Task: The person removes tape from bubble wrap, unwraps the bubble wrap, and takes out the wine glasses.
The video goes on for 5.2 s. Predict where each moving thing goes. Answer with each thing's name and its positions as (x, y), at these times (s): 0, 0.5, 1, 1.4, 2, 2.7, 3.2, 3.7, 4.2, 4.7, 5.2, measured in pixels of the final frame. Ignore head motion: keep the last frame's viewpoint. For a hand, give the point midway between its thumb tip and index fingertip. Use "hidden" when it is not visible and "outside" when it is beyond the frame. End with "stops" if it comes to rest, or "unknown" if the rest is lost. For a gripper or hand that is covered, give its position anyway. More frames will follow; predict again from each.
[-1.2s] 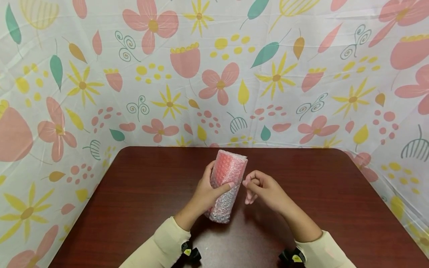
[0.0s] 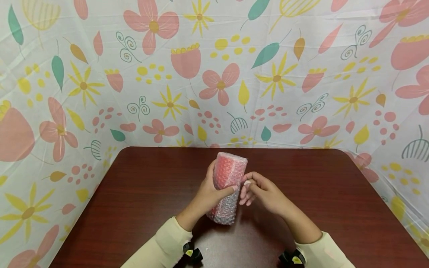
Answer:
right hand: (250, 183) (251, 183) (249, 185) (248, 186) (247, 188) (244, 186) stops

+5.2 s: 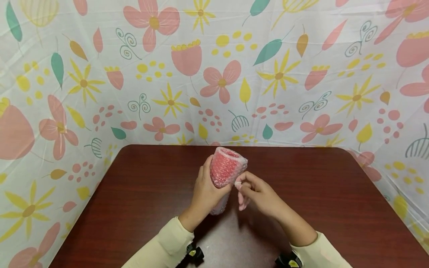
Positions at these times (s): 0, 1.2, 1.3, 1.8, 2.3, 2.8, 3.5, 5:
clear bubble wrap sheet: (226, 181) (222, 181) (223, 182) (224, 187) (230, 193) (238, 197) (228, 201) (211, 202)
red wine glass: (225, 178) (222, 178) (223, 178) (225, 183) (230, 189) (237, 193) (228, 196) (214, 196)
left hand: (229, 169) (228, 167) (228, 167) (231, 170) (235, 179) (244, 183) (222, 178) (200, 184)
right hand: (243, 185) (246, 181) (247, 181) (246, 179) (248, 178) (249, 177) (230, 179) (200, 190)

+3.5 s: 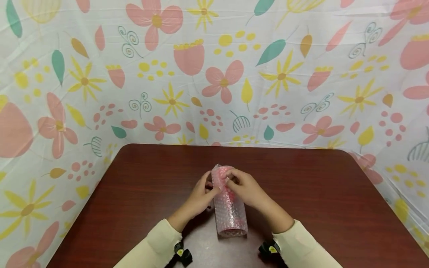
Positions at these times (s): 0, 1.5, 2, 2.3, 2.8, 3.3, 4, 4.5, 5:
clear bubble wrap sheet: (229, 202) (212, 203) (211, 203) (212, 202) (212, 195) (216, 184) stops
red wine glass: (229, 197) (215, 197) (213, 197) (213, 196) (212, 190) (217, 180) stops
left hand: (223, 179) (201, 184) (201, 187) (203, 185) (205, 178) (211, 171) (214, 177) stops
right hand: (231, 180) (200, 191) (198, 189) (210, 182) (211, 178) (217, 167) (213, 167) stops

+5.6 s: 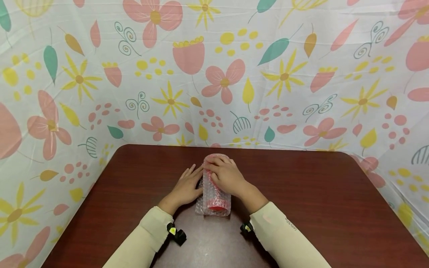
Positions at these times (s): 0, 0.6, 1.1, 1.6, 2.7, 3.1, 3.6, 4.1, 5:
red wine glass: (217, 182) (218, 182) (219, 183) (220, 183) (222, 182) (224, 182) (225, 182) (226, 182) (229, 183)
right hand: (214, 169) (215, 168) (214, 170) (215, 171) (219, 169) (220, 170) (221, 169) (224, 169) (227, 170)

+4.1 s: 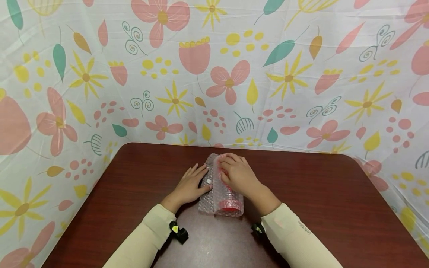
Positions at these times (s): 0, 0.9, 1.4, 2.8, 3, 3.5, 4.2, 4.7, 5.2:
red wine glass: (229, 182) (232, 183) (235, 182) (239, 183) (239, 183) (241, 183) stops
right hand: (227, 169) (230, 170) (231, 169) (237, 169) (238, 169) (241, 169) (242, 171) stops

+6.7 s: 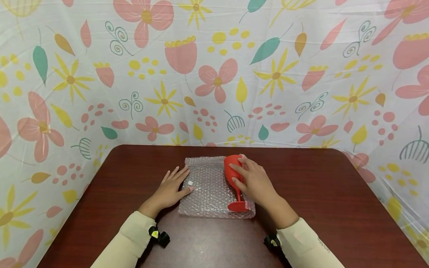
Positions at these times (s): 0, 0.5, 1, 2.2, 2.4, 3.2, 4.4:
clear bubble wrap sheet: (217, 188) (216, 188) (214, 187) (211, 187) (211, 187) hidden (202, 185)
red wine glass: (237, 182) (237, 182) (238, 182) (241, 183) (242, 183) (245, 184) (253, 185)
right hand: (239, 173) (240, 174) (239, 177) (244, 179) (245, 178) (250, 179) (263, 181)

